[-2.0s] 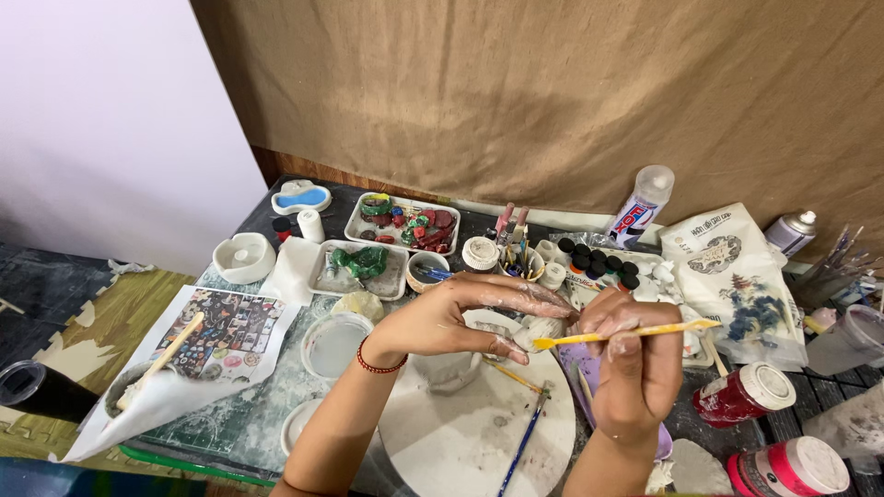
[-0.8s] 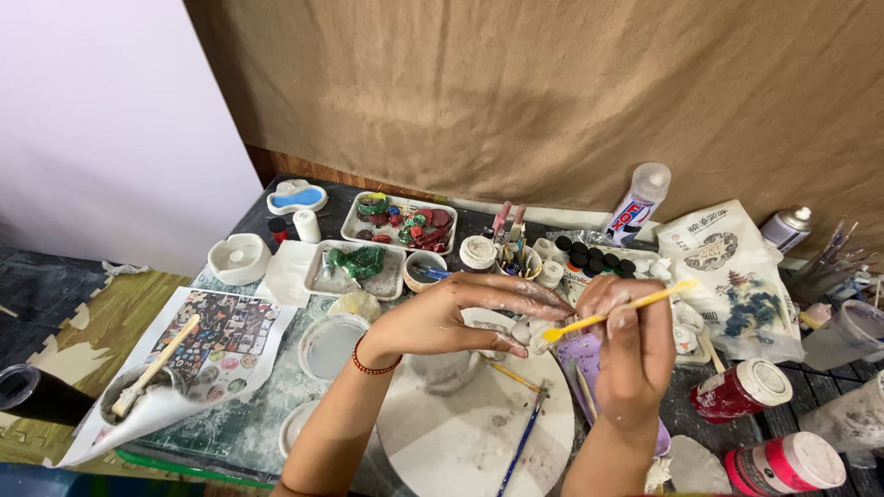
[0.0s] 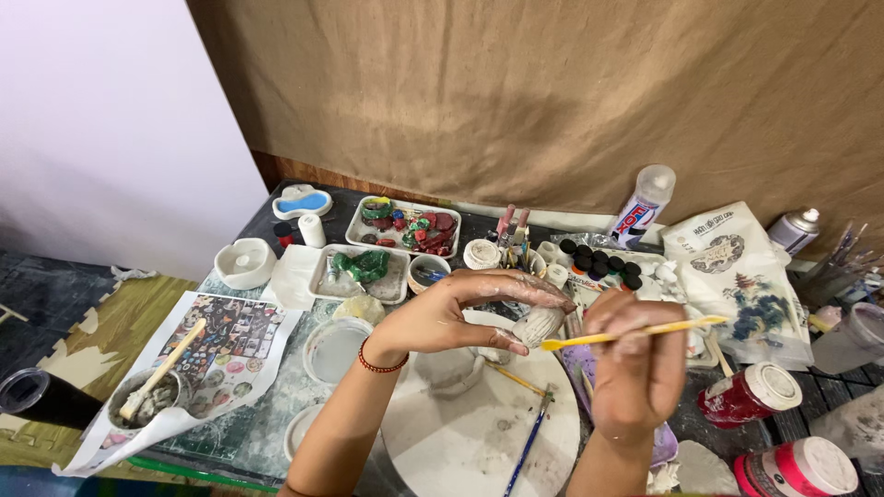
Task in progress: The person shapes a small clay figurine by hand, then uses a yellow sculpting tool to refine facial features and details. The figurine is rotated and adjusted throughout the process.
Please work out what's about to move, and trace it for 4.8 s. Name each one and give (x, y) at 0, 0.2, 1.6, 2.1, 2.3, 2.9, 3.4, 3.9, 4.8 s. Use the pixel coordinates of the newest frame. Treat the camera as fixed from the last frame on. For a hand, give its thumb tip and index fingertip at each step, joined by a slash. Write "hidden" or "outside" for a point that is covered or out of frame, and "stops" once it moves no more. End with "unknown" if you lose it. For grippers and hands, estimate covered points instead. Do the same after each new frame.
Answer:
small gray clay figurine: (539, 326) (539, 323) (549, 299) (552, 298) (551, 297) (552, 296) (553, 296) (558, 296) (545, 295)
yellow sculpting tool: (633, 333) (622, 315) (638, 334) (639, 334) (640, 331) (645, 326) (635, 322) (643, 329) (633, 340)
left hand: (517, 356)/(553, 303) (519, 355)/(554, 303) (542, 342)/(533, 261) (546, 341)/(539, 261) (547, 336)/(538, 256) (546, 339)/(538, 259) (546, 335)/(542, 261) (546, 335)/(539, 263) (540, 338)/(530, 265)
right hand: (634, 330)/(620, 327) (629, 317)/(616, 320) (571, 322)/(620, 337) (568, 322)/(617, 336) (566, 321)/(618, 331) (563, 317)/(620, 330) (562, 318)/(616, 329) (567, 322)/(620, 335) (562, 326)/(604, 353)

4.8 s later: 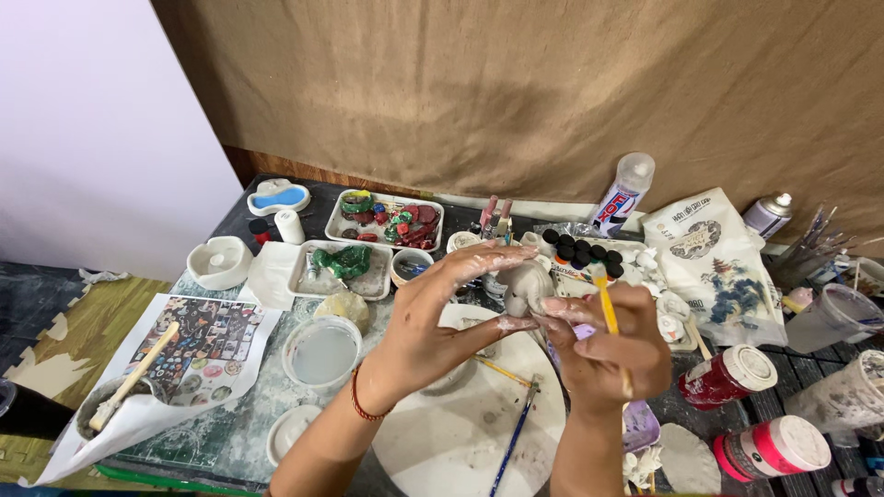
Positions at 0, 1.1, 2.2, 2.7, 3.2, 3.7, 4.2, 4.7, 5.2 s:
small gray clay figurine: (526, 289) (535, 292) (535, 296) (535, 297) (531, 307) (526, 297) (524, 302) (522, 304) (525, 315)
yellow sculpting tool: (613, 330) (625, 329) (609, 338) (603, 330) (600, 335) (604, 328) (592, 324) (592, 323) (600, 331)
left hand: (522, 331)/(509, 260) (528, 329)/(524, 240) (525, 333)/(521, 245) (521, 331)/(524, 251) (519, 338)/(532, 257) (509, 333)/(521, 257) (506, 338)/(518, 255) (503, 340)/(517, 255) (505, 345)/(516, 263)
right hand: (544, 319)/(586, 344) (541, 321)/(591, 338) (545, 311)/(588, 344) (539, 303)/(582, 334) (545, 337)/(576, 338) (562, 355)/(569, 333) (565, 364)/(564, 337) (574, 360)/(567, 326) (575, 364)/(574, 333)

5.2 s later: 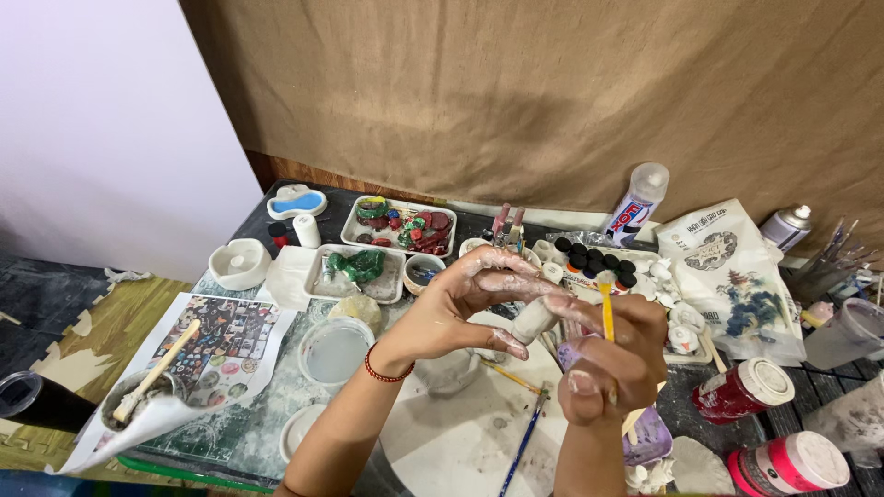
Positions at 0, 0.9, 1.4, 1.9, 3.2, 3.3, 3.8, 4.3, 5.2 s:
small gray clay figurine: (535, 318) (534, 313) (536, 305) (535, 291) (538, 291) (538, 291) (525, 280) (534, 294) (532, 283)
yellow sculpting tool: (609, 334) (597, 358) (616, 321) (624, 297) (652, 298) (631, 295) (637, 281) (639, 315) (648, 305)
left hand: (514, 347)/(527, 266) (516, 341)/(523, 255) (519, 336)/(515, 262) (537, 320)/(514, 258) (543, 324)/(489, 248) (544, 325)/(486, 247) (528, 315)/(476, 224) (525, 335)/(508, 206) (529, 325)/(495, 239)
right hand: (585, 366)/(583, 336) (574, 420)/(572, 366) (592, 357)/(593, 326) (549, 318)/(608, 309) (567, 311)/(624, 315) (566, 311)/(620, 313) (585, 312)/(623, 305) (557, 329)/(613, 330) (580, 294)/(627, 314)

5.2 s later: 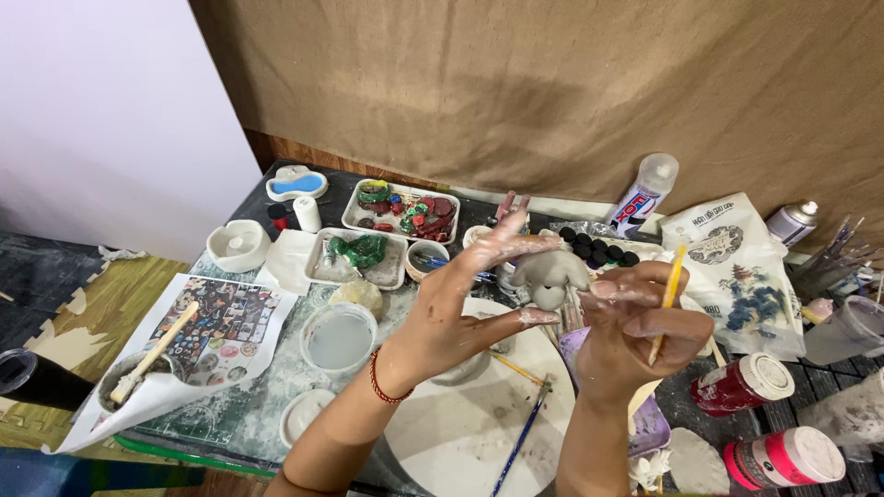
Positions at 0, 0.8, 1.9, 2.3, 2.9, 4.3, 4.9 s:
small gray clay figurine: (550, 279) (553, 289) (553, 296) (552, 289) (545, 287) (531, 257) (542, 276)
yellow sculpting tool: (666, 305) (651, 327) (665, 325) (629, 371) (572, 364) (693, 262) (623, 250)
left hand: (542, 321)/(516, 232) (547, 333)/(560, 254) (540, 338)/(562, 258) (559, 337)/(543, 248) (557, 314)/(530, 271) (533, 288)/(520, 220) (529, 309)/(535, 237)
right hand: (595, 291)/(643, 313) (681, 323)/(670, 325) (711, 323)/(681, 324) (666, 389)/(691, 370) (582, 366)/(590, 374) (715, 299)/(687, 268) (557, 297)/(611, 276)

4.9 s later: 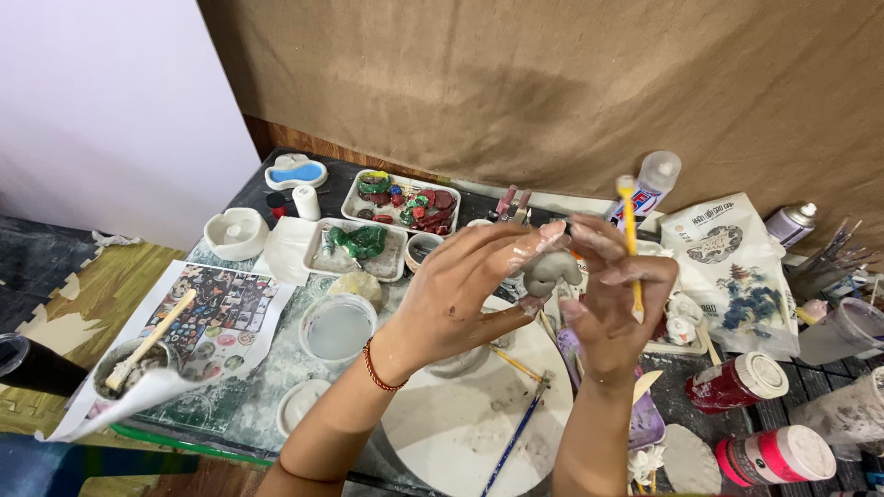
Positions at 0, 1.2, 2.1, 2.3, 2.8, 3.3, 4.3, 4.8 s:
small gray clay figurine: (550, 273) (557, 304) (561, 342) (570, 365) (580, 407) (587, 424) (589, 412) (586, 425)
yellow sculpting tool: (633, 248) (589, 246) (668, 402) (649, 410) (681, 412) (706, 432) (722, 446) (698, 432)
left hand: (536, 306)/(546, 234) (554, 337)/(572, 305) (536, 373)/(600, 320) (540, 390)/(605, 351) (550, 444)/(623, 380) (551, 465)/(631, 392) (560, 453)/(633, 387) (551, 465)/(633, 399)
right hand: (564, 295)/(619, 274) (619, 306)/(590, 257) (732, 397)/(692, 400) (703, 401)/(673, 409) (731, 420)/(704, 420) (757, 437)/(729, 439) (780, 465)/(747, 459) (724, 433)/(717, 435)

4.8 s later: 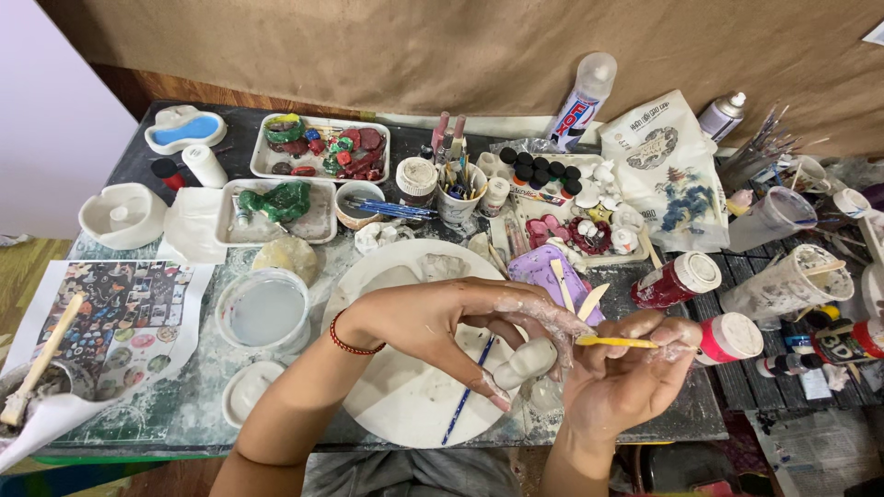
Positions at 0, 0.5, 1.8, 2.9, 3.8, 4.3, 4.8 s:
yellow sculpting tool: (635, 342) (651, 354) (652, 364) (627, 383) (622, 386) (624, 386) (612, 386)
left hand: (496, 409)/(570, 329) (496, 402)/(566, 321) (506, 395)/(574, 307) (507, 392)/(579, 320) (499, 391)/(578, 335) (493, 396)/(576, 348) (493, 400)/(577, 354)
right hand: (659, 340)/(653, 342) (688, 370)/(681, 360) (692, 381)/(682, 372) (666, 384)/(651, 381) (658, 388)/(653, 377) (654, 378)/(651, 375) (647, 378)/(648, 369)

